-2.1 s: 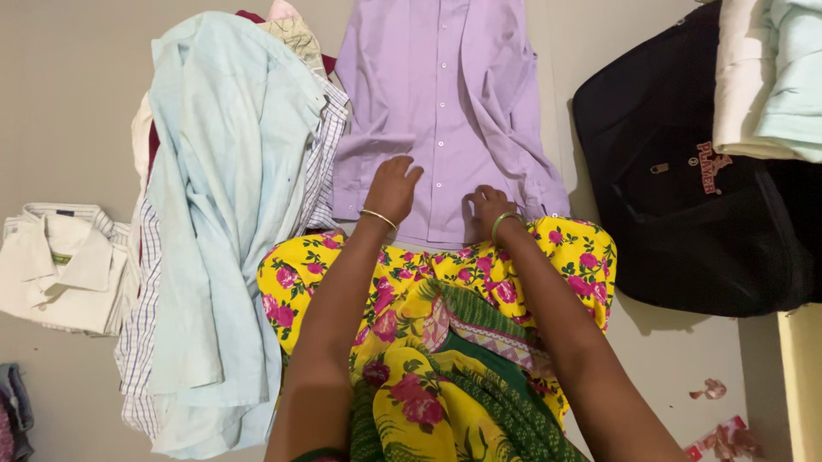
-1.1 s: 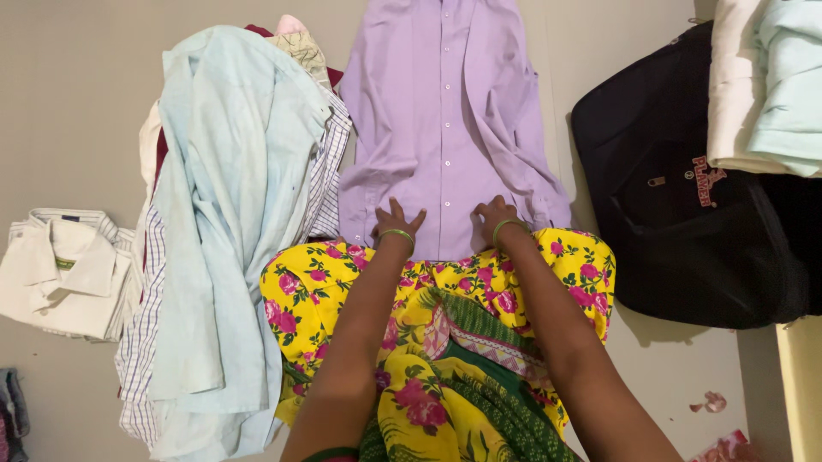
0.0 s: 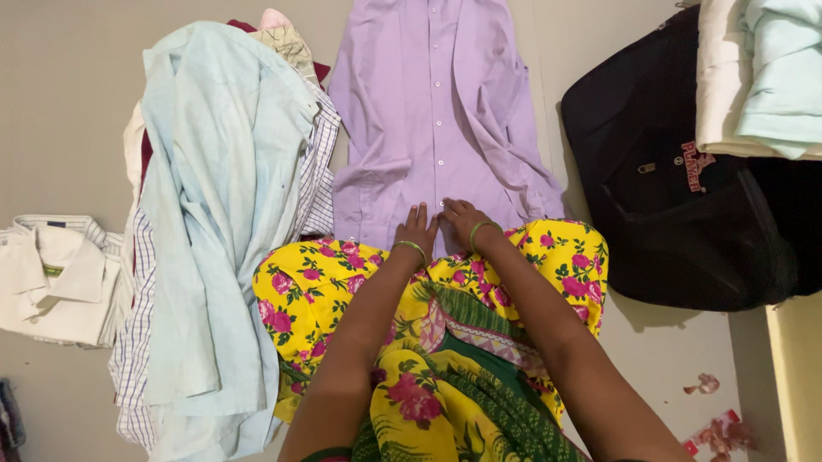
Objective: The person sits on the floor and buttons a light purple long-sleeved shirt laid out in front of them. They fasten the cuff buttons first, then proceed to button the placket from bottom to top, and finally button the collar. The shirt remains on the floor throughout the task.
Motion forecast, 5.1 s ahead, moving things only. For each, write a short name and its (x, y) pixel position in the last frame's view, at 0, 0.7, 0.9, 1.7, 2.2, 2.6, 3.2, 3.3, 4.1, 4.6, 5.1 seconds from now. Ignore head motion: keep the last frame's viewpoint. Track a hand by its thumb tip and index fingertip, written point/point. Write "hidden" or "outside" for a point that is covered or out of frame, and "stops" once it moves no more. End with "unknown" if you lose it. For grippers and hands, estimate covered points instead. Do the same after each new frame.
left hand: (425, 255)/(435, 213) (441, 257)/(438, 233) (446, 241)/(438, 233) (442, 228)/(428, 213) (441, 226)/(440, 220) (442, 216)/(443, 222) (438, 215)/(437, 216) stops
right hand: (457, 232)/(441, 211) (451, 242)/(438, 220) (451, 245)/(440, 221) (447, 228)/(444, 220) (445, 222)/(447, 220) stops

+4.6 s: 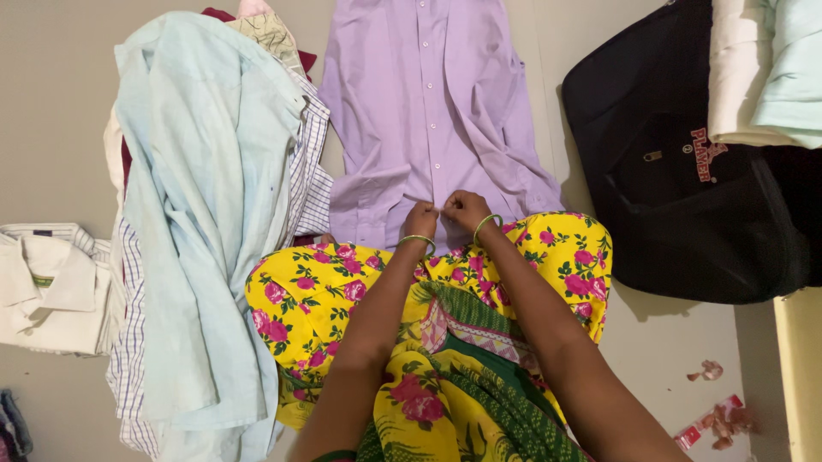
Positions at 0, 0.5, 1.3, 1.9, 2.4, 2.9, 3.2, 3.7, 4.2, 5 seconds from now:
right hand: (446, 211)/(449, 209) (446, 209)/(451, 209) (446, 210)/(447, 206) (443, 212)/(446, 205) (443, 213)/(447, 206) (445, 210)/(446, 206) (441, 207)/(448, 195) (447, 211)/(446, 198) (449, 212)/(442, 207) (474, 202)/(463, 195)

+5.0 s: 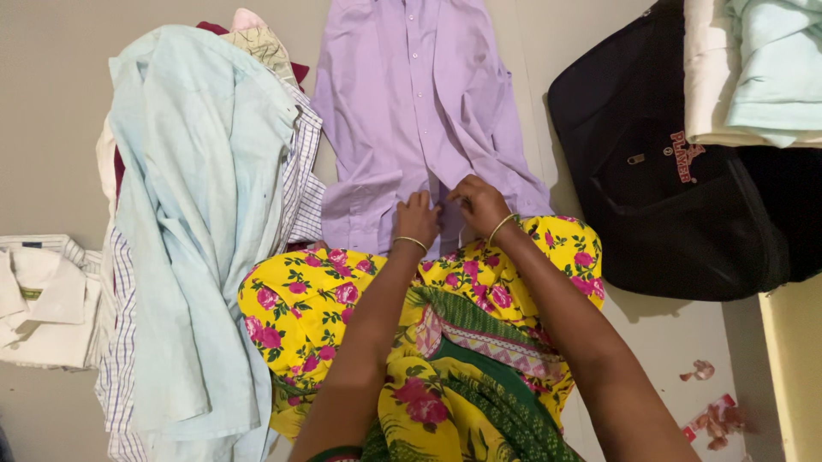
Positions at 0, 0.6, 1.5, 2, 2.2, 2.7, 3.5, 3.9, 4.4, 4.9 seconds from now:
light purple long-sleeved shirt: (423, 128) (420, 131) (417, 139) (421, 141) (423, 146) (427, 165) (427, 155) stops
left hand: (440, 224)/(433, 213) (371, 202)/(357, 195) (395, 206)/(379, 173) (389, 213)/(387, 180) (395, 221)/(389, 187) (389, 240)/(390, 218) (434, 215)/(430, 224) (435, 217)/(428, 225) (436, 214)/(431, 217) (437, 214)/(435, 214)
right hand: (464, 206)/(453, 199) (493, 214)/(476, 198) (500, 160)/(513, 137) (452, 212)/(442, 192) (452, 221)/(445, 200) (454, 243)/(448, 223) (445, 230)/(443, 223) (442, 237)/(441, 230) (440, 215)/(442, 210) (440, 214)/(442, 209)

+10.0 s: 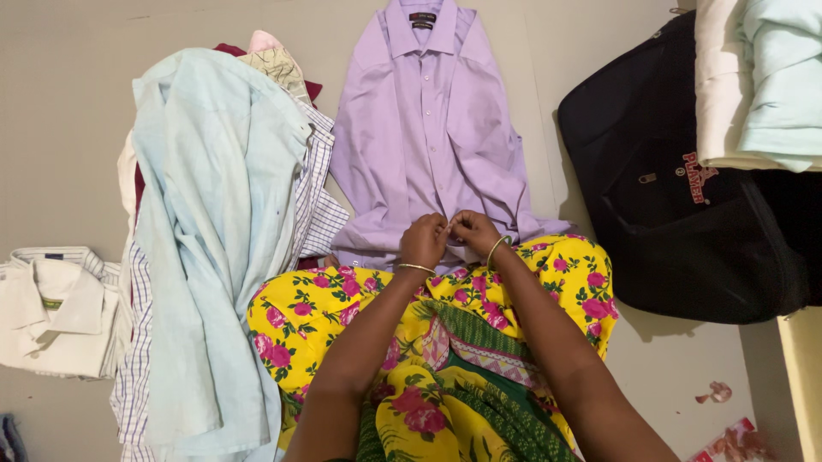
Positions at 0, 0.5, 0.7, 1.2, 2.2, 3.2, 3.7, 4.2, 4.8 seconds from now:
left hand: (448, 228)/(444, 226) (447, 230)/(442, 222) (447, 229)/(441, 221) (447, 229)/(442, 220) (434, 219)/(421, 216) (331, 189)/(333, 188) (411, 202)/(409, 185) (428, 240)/(428, 217) (431, 212)/(425, 216)
right hand: (452, 226)/(451, 228) (449, 230)/(449, 229) (449, 230)/(449, 228) (450, 228)/(452, 224) (453, 217)/(455, 219) (489, 199)/(489, 190) (474, 197)/(476, 195) (448, 230)/(444, 219) (443, 233)/(440, 227)

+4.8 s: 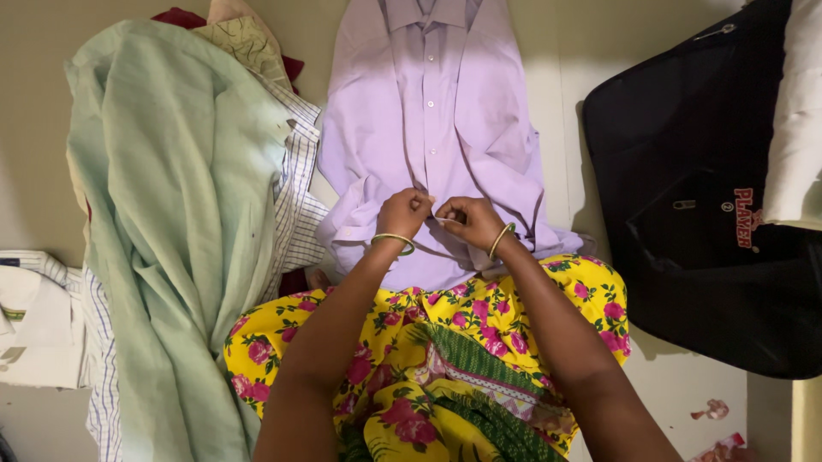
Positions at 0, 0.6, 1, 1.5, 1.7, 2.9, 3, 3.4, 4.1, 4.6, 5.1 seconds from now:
right hand: (445, 226)/(441, 218) (445, 207)/(445, 203) (445, 199)/(447, 197) (445, 199)/(446, 199) (446, 200)/(447, 200) (448, 200)/(448, 200) (447, 201)/(448, 201) (447, 199)/(447, 199) (445, 202)/(445, 199) stops

